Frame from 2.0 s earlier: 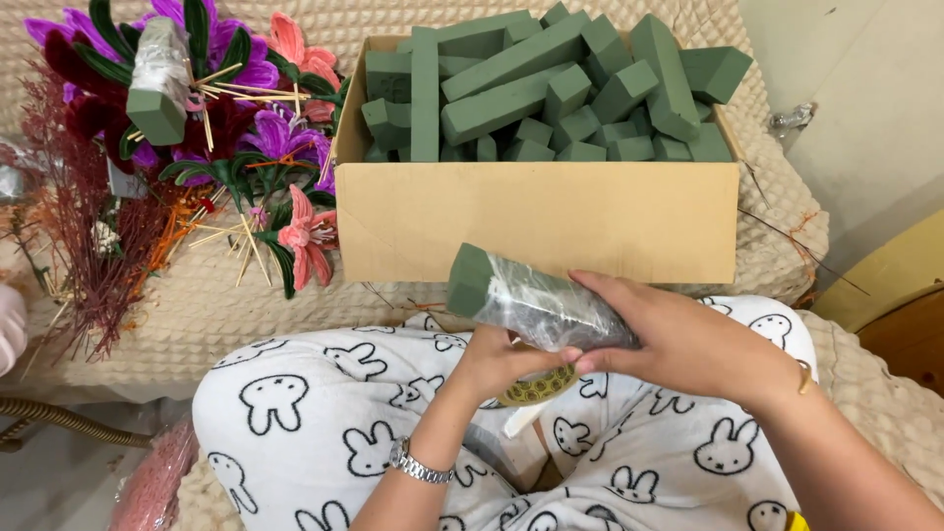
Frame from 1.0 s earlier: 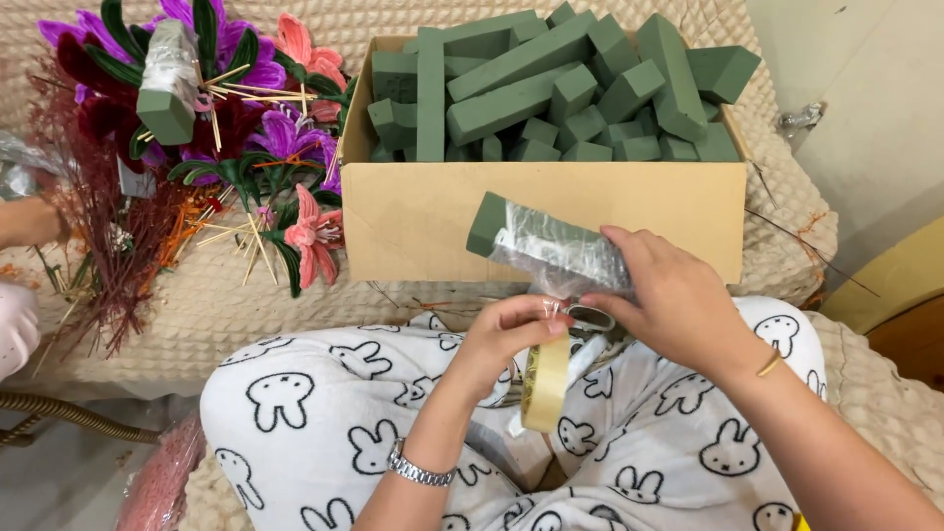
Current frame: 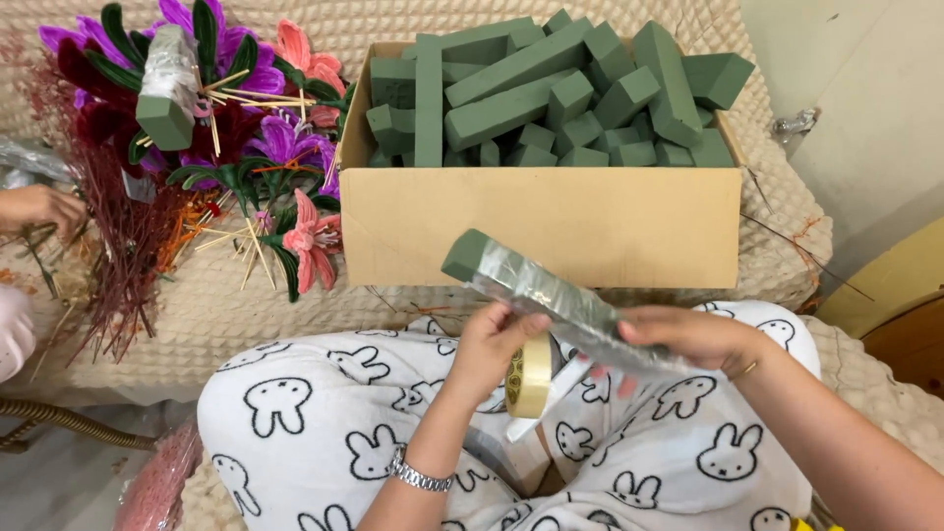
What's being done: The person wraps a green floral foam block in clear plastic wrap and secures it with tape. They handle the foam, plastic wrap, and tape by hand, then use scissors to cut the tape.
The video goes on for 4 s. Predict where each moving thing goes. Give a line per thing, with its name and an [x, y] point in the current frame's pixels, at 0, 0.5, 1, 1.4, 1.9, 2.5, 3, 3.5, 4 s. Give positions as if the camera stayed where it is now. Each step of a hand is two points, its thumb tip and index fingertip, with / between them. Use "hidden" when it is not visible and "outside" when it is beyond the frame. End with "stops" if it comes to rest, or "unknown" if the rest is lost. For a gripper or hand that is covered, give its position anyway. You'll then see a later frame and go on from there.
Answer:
plastic-wrapped green foam block: [561, 307] [593, 270] [540, 287] [531, 304] [556, 287] [538, 296] [516, 308] [499, 303] [500, 299]
roll of clear tape: [529, 375] [551, 358] [549, 366] [523, 378] [544, 366] [572, 372] [534, 381] [523, 373] [515, 369]
left hand: [554, 310]/[550, 319] [567, 380]/[566, 299] [568, 350]/[557, 327] [565, 316]/[544, 338] [566, 364]/[556, 298] [600, 368]/[579, 310] [566, 305]/[536, 322] [533, 305]/[513, 330] [527, 317]/[503, 327]
right hand: [606, 333]/[575, 335] [653, 316]/[605, 303] [595, 325]/[596, 269] [601, 338]/[594, 270] [622, 329]/[590, 306] [601, 336]/[603, 299] [574, 361]/[569, 294] [600, 327]/[594, 320] [662, 286]/[640, 279]

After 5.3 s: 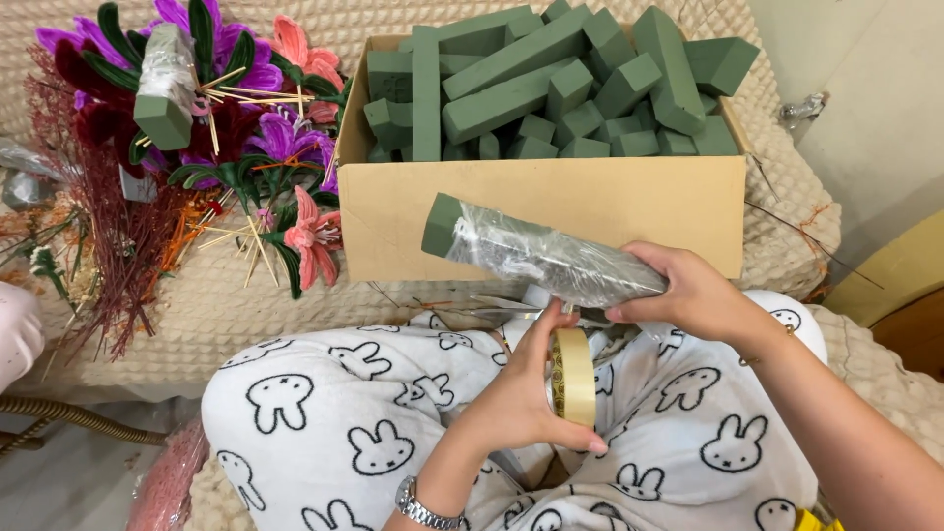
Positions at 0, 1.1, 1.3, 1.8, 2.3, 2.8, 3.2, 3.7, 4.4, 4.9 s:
plastic-wrapped green foam block: [546, 257] [534, 304] [535, 309] [539, 284] [557, 242] [513, 314] [508, 315] [501, 311] [497, 326] [500, 322]
roll of clear tape: [572, 379] [561, 383] [562, 390] [577, 369] [572, 392] [579, 401] [570, 395] [565, 389] [559, 398] [546, 402]
left hand: [604, 449]/[553, 297] [585, 440]/[589, 334] [579, 447]/[591, 347] [590, 360]/[555, 324] [585, 385]/[590, 339] [581, 344]/[601, 346] [577, 347]/[543, 382] [587, 385]/[573, 353] [545, 321]/[576, 318] [558, 330]/[578, 334]
right hand: [607, 315]/[603, 282] [628, 274]/[581, 284] [609, 300]/[587, 337] [631, 275]/[596, 310] [649, 264]/[615, 274] [582, 345]/[572, 294] [628, 287]/[581, 325] [610, 330]/[581, 318] [587, 345]/[566, 313] [606, 331]/[598, 312]

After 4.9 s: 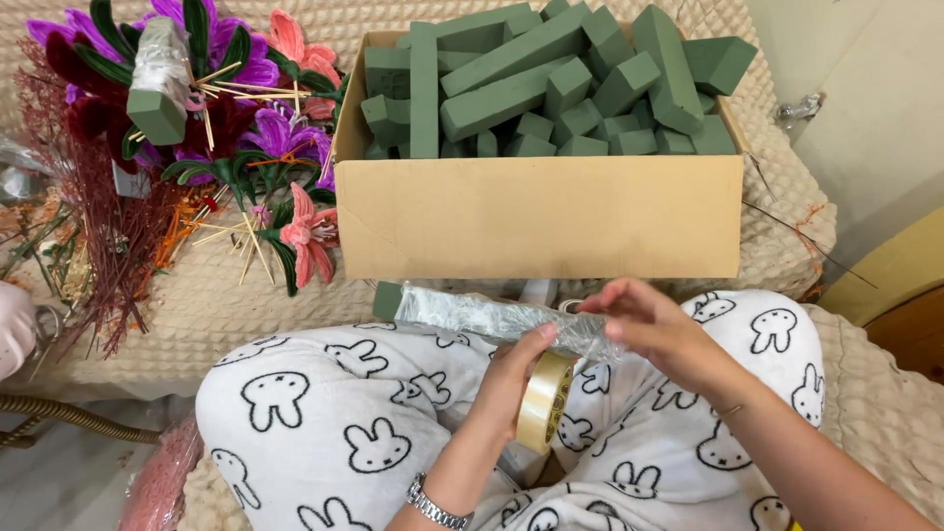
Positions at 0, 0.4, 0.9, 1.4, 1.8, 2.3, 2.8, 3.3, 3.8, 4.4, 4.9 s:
plastic-wrapped green foam block: [499, 320] [508, 328] [528, 286] [519, 302] [546, 355] [560, 371] [562, 316] [548, 295] [544, 289] [505, 307] [494, 301]
roll of clear tape: [544, 400] [565, 397] [586, 380] [576, 388] [581, 412] [556, 386] [599, 436] [589, 408] [583, 405] [555, 394] [545, 381]
left hand: [557, 328]/[577, 332] [585, 379]/[569, 354] [612, 426]/[585, 323] [594, 425]/[589, 331] [585, 443]/[604, 353] [526, 355]/[585, 352] [613, 502]/[631, 374] [593, 469]/[611, 351] [576, 462]/[602, 343] [554, 336]/[537, 350] [540, 339]/[511, 333]
right hand: [604, 329]/[597, 310] [588, 342]/[582, 304] [589, 318]/[605, 277] [589, 343]/[581, 311] [606, 361]/[579, 328] [605, 401]/[601, 349] [649, 328]/[660, 267] [623, 355]/[617, 309] [619, 347]/[616, 299] [583, 377]/[571, 319] [565, 392]/[596, 350]

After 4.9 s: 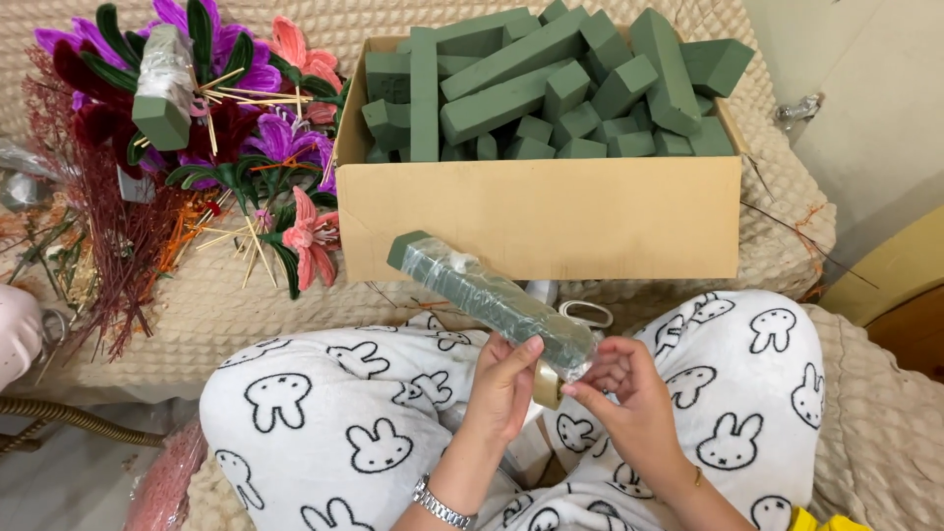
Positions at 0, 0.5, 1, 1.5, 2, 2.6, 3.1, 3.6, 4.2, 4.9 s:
plastic-wrapped green foam block: [494, 302] [471, 307] [488, 304] [507, 289] [511, 295] [449, 292] [413, 292] [379, 291] [339, 293] [325, 285]
roll of clear tape: [544, 382] [536, 381] [579, 353] [560, 361] [562, 378] [481, 397] [461, 389] [451, 386] [438, 373] [431, 367]
white-handled scissors: [558, 313] [558, 313] [558, 313] [558, 313] [558, 313] [549, 314] [543, 311] [554, 344] [479, 446] [431, 409]
left hand: [540, 340]/[511, 334] [520, 337]/[492, 362] [509, 319]/[518, 315] [493, 318]/[483, 311] [489, 319]/[502, 326] [433, 309]/[441, 322] [400, 308]/[413, 315] [364, 311]/[378, 310] [328, 300]/[342, 299] [319, 288]/[325, 310]
right hand: [565, 392]/[595, 351] [541, 407]/[555, 373] [564, 402]/[567, 409] [534, 413]/[545, 389] [583, 384]/[571, 358] [576, 346]/[561, 330] [580, 339]/[579, 308] [570, 390]/[579, 378] [541, 432]/[511, 509] [474, 393]/[462, 454]

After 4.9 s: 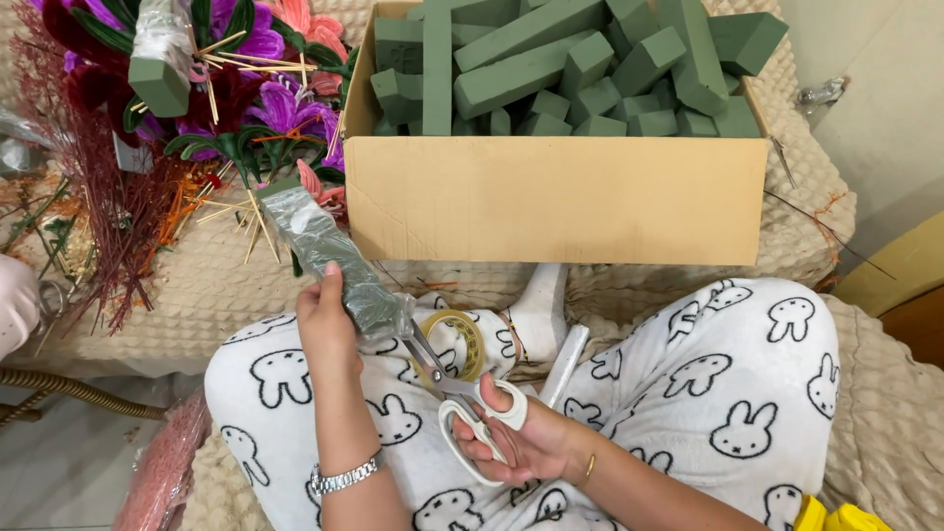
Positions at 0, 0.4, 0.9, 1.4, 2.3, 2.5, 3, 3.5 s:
plastic-wrapped green foam block: [333, 263] [332, 268] [257, 287] [255, 281] [438, 226] [487, 243] [533, 287] [601, 382]
roll of clear tape: [448, 350] [447, 353] [462, 369] [462, 369] [462, 369] [462, 369] hidden hidden
white-handled scissors: [450, 392] [445, 394] [439, 422] [573, 324] [561, 321] stops
left hand: [328, 265]/[333, 288] [329, 261]/[316, 283] [254, 283]/[231, 299] [260, 283]/[226, 297] [464, 278]/[438, 241] [496, 303]/[475, 256] [532, 371]/[518, 332] [532, 420]/[542, 379]
right hand: [487, 376]/[474, 437] [481, 384]/[467, 443] [467, 424]/[456, 473] [601, 369]/[606, 358] [488, 341]/[500, 284] [488, 348]/[498, 303] [508, 384]/[507, 343] [603, 375]/[593, 377]

